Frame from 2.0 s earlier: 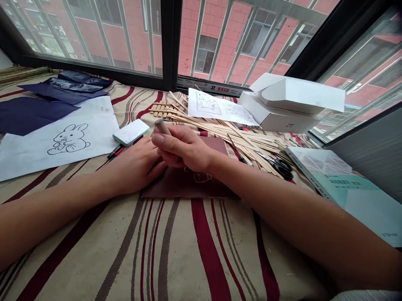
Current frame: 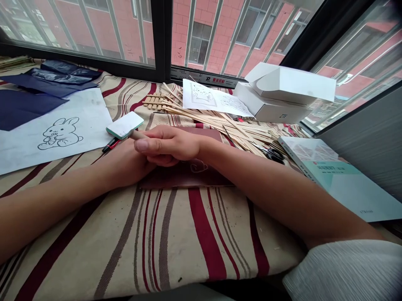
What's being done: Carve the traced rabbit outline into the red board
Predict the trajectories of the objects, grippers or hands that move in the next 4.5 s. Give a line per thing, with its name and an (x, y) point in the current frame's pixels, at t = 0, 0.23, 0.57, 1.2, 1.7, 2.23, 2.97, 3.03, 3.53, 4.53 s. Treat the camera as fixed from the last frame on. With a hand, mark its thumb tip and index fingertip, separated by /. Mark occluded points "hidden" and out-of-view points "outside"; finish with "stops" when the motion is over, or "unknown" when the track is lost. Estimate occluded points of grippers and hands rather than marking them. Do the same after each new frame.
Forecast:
wooden-handled carving knife: (141, 136) (149, 124) (173, 111) (177, 111) (191, 114) (182, 111) (187, 111) (187, 110) (197, 113) (183, 113)
left hand: (162, 155)/(165, 164) (162, 153)/(164, 160) (163, 151)/(167, 153) (163, 152)/(166, 155) (163, 153)/(166, 150) (165, 153)/(163, 155) (164, 153)/(168, 144) (164, 153)/(168, 143) (171, 170)/(178, 160) (164, 153)/(164, 147)
right hand: (131, 146)/(159, 155) (132, 132)/(161, 147) (150, 107)/(167, 128) (150, 108)/(172, 134) (177, 81)/(190, 122) (158, 95)/(183, 129) (170, 103)/(183, 124) (170, 101)/(185, 122) (183, 81)/(195, 117) (162, 94)/(182, 133)

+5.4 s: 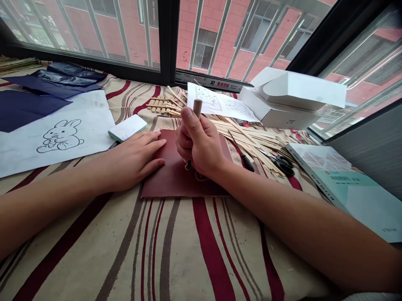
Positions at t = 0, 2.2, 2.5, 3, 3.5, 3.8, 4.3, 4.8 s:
red carving board: (185, 167) (185, 167) (185, 167) (185, 167) (185, 167) (185, 167) (200, 165) (193, 173)
wooden-handled carving knife: (196, 116) (184, 113) (190, 109) (203, 161) (243, 138) (246, 140) (232, 134) (221, 135)
right hand: (178, 93)/(192, 135) (164, 101)/(183, 140) (172, 83)/(191, 130) (168, 123)/(188, 146) (226, 112)/(228, 136) (229, 131)/(230, 144) (224, 135)/(230, 146) (216, 139)/(225, 146)

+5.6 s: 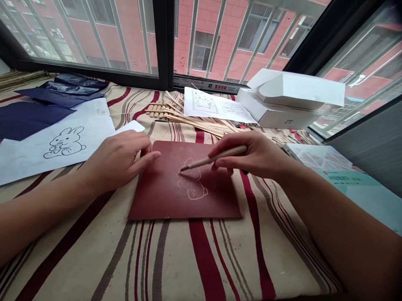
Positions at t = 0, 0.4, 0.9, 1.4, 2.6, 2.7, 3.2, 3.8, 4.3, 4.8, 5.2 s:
wooden-handled carving knife: (215, 158) (207, 173) (207, 179) (205, 180) (231, 168) (231, 168) (231, 168) (231, 168) hidden hidden hidden
black-handled needle file: (245, 171) (245, 171) (245, 171) (245, 171) (245, 171) (245, 171) (241, 155) (282, 117) hidden (216, 165) (209, 156)
left hand: (157, 153)/(145, 158) (164, 163)/(164, 150) stops
right hand: (213, 164)/(212, 159) (216, 174)/(201, 173) (219, 180)/(198, 178) (217, 183)/(196, 179) (234, 146)/(228, 137) (234, 147)/(228, 137) (240, 158)/(239, 151) (293, 116)/(295, 116) (200, 136)/(198, 159) (182, 178)/(187, 173) (180, 183)/(189, 174)

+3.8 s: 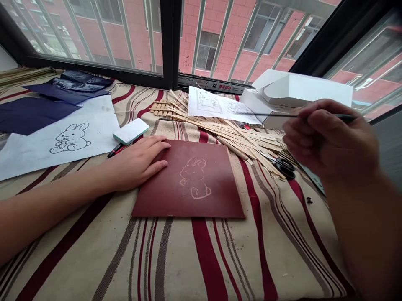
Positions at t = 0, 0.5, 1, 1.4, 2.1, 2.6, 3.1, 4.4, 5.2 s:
black-handled needle file: (298, 116) (211, 158) (230, 166) (224, 156) (222, 156) (223, 157) (223, 157) (225, 156) (226, 156)
right hand: (303, 117)/(304, 117) (207, 135)/(203, 158) (187, 177)/(191, 172) (185, 181)/(193, 174) (186, 178)/(196, 175) (187, 177)/(195, 176) (185, 179)/(196, 175) (191, 174)/(198, 175) (189, 174)/(199, 175)

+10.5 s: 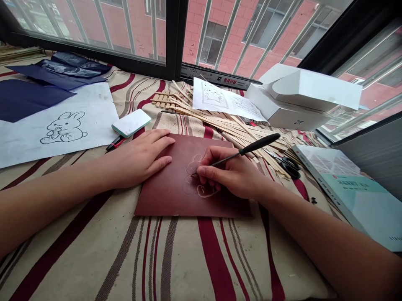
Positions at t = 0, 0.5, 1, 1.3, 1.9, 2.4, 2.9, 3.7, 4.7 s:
right hand: (192, 174)/(204, 173) (197, 171)/(205, 173) (201, 172)/(210, 174) (198, 174)/(209, 174) (201, 173)/(209, 175) (202, 173)/(211, 174) (203, 175)/(215, 173) (196, 176)/(208, 174) (203, 174)/(214, 171)

